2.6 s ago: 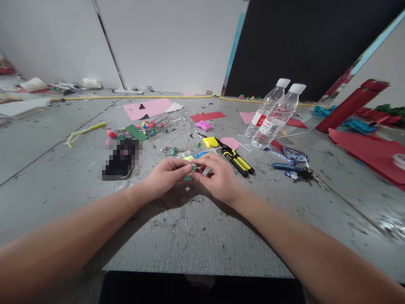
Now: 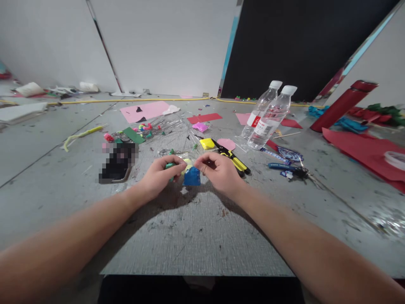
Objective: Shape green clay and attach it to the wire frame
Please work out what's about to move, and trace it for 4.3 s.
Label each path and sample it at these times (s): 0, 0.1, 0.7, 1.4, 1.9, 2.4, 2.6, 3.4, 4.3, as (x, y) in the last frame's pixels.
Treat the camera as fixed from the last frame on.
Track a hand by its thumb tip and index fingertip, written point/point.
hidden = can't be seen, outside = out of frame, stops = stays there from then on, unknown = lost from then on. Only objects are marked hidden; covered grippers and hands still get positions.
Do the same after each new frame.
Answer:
mint green clay lump: (170, 165) (169, 165) (172, 171) (173, 170) (162, 154) (162, 152) (154, 149) (189, 171) (199, 168)
pale yellow clay packet: (188, 163) (188, 163) (188, 163) (188, 163) (188, 163) (211, 148) stops
blue clay packet: (192, 177) (190, 176) (189, 182) (190, 180) (205, 162) (214, 158) (217, 157) stops
racket-shaped wire frame: (169, 152) (169, 152) (169, 152) (169, 152) (169, 152) (169, 152) (166, 154) (207, 234) (208, 227)
left hand: (188, 166)/(184, 170) (188, 166)/(183, 170) (188, 171)/(185, 175) (190, 169)/(188, 175) (171, 162)/(163, 147) (167, 145)/(168, 144) (157, 139)/(157, 141) (198, 164)/(195, 167) (201, 169)/(200, 166)
right hand: (194, 163)/(196, 167) (193, 165)/(196, 167) (191, 173)/(196, 176) (190, 171)/(191, 174) (203, 154)/(194, 147) (188, 162)/(190, 157) (179, 156)/(178, 153) (188, 183)/(204, 185) (206, 167)/(206, 163)

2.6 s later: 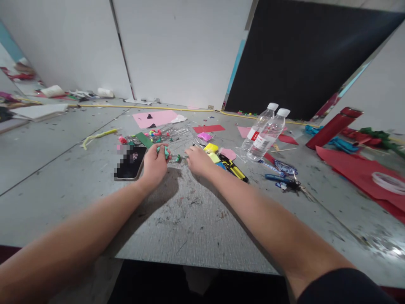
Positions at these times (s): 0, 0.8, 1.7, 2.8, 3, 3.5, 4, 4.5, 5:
mint green clay lump: (166, 153) (195, 174) (204, 173) (206, 175) (205, 176) (209, 177) (204, 177) (203, 176) (208, 176)
racket-shaped wire frame: (177, 158) (209, 227) stops
left hand: (169, 144)/(169, 147) (204, 169)/(201, 171) (206, 173)/(205, 171) (205, 170)/(203, 171) (206, 175)/(202, 175) (209, 177)/(206, 182) (202, 178)/(205, 172) (205, 175)/(206, 170) (206, 179)/(213, 175)
right hand: (186, 161)/(185, 158) (193, 185)/(207, 188) (210, 172)/(210, 168) (207, 183)/(204, 167) (203, 180)/(202, 173) (209, 178)/(208, 180) (203, 178)/(205, 172) (212, 177)/(204, 173) (204, 179)/(207, 171)

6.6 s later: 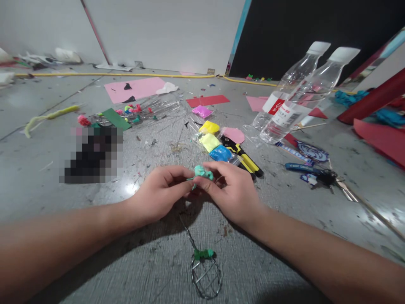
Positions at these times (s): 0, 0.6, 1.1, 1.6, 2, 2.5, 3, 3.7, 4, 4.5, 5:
mint green clay lump: (202, 173) (194, 174) (199, 182) (191, 172) (197, 176) (194, 176) (195, 181) (192, 175) (197, 178) (193, 178) (204, 179)
left hand: (202, 186)/(200, 190) (200, 176)/(195, 173) (197, 195)/(211, 185) (195, 174)/(192, 162) (195, 188)/(206, 182) (203, 180)/(202, 171) (200, 188)/(208, 172) (201, 180)/(193, 174) (198, 185)/(191, 176) (199, 180)/(193, 163) (198, 175)/(206, 185)
right hand: (195, 178)/(200, 173) (204, 188)/(188, 168) (203, 183)/(193, 174) (199, 188)/(190, 167) (194, 182)/(196, 165) (205, 189)/(185, 165) (193, 188)/(191, 177) (197, 187)/(186, 171) (196, 183)/(189, 171) (201, 190)/(180, 164) (200, 178)/(191, 179)

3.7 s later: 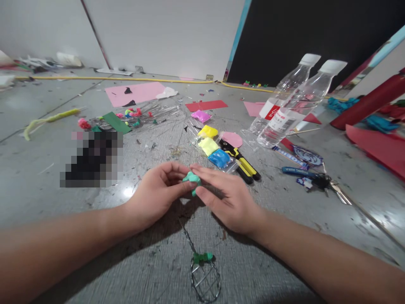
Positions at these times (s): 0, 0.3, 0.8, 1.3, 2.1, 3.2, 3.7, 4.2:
mint green clay lump: (192, 179) (197, 182) (193, 182) (203, 182) (203, 180) (208, 186) (203, 200) (206, 199)
left hand: (201, 183)/(192, 177) (198, 189)/(191, 180) (199, 184)/(192, 167) (198, 179)/(205, 189) (194, 184)/(196, 175) (203, 192)/(215, 188) (206, 209)/(211, 191) (193, 192)/(195, 194)
right hand: (197, 191)/(186, 174) (195, 186)/(189, 175) (201, 194)/(181, 168) (200, 181)/(191, 183) (199, 176)/(189, 173) (194, 185)/(193, 191) (197, 206)/(190, 210) (197, 176)/(194, 206)

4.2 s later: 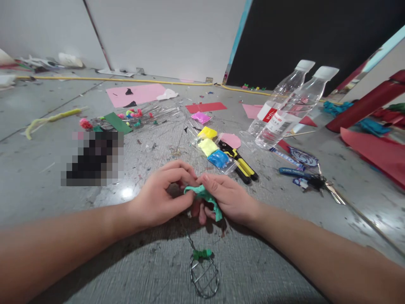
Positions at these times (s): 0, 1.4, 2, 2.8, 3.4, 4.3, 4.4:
mint green clay lump: (205, 197) (195, 179) (201, 175) (198, 185) (199, 189) (198, 183) (194, 180)
left hand: (192, 191)/(195, 192) (198, 185)/(201, 179) (195, 183)/(205, 179) (188, 182)/(202, 174) (195, 189)/(190, 173) (196, 186)/(186, 192) (191, 182)/(182, 181)
right hand: (197, 174)/(194, 203) (191, 189)/(188, 182) (198, 174)/(197, 178) (190, 192)/(192, 196) (202, 199)/(178, 188) (199, 193)/(182, 174) (201, 201)/(181, 171)

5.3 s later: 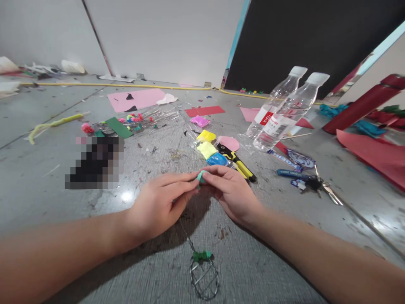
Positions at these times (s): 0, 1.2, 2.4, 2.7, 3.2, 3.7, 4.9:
mint green clay lump: (201, 177) (192, 188) (194, 180) (203, 178) (193, 185) (193, 182) (201, 183)
left hand: (193, 191)/(202, 188) (186, 188)/(187, 190) (192, 183)/(194, 182) (195, 187)/(206, 185) (192, 181)/(197, 181) (195, 187)/(197, 173) (190, 188)/(200, 194)
right hand: (199, 175)/(199, 174) (190, 202)/(182, 183) (192, 184)/(193, 182) (204, 177)/(200, 183) (191, 193)/(183, 188) (199, 191)/(181, 177) (193, 183)/(194, 185)

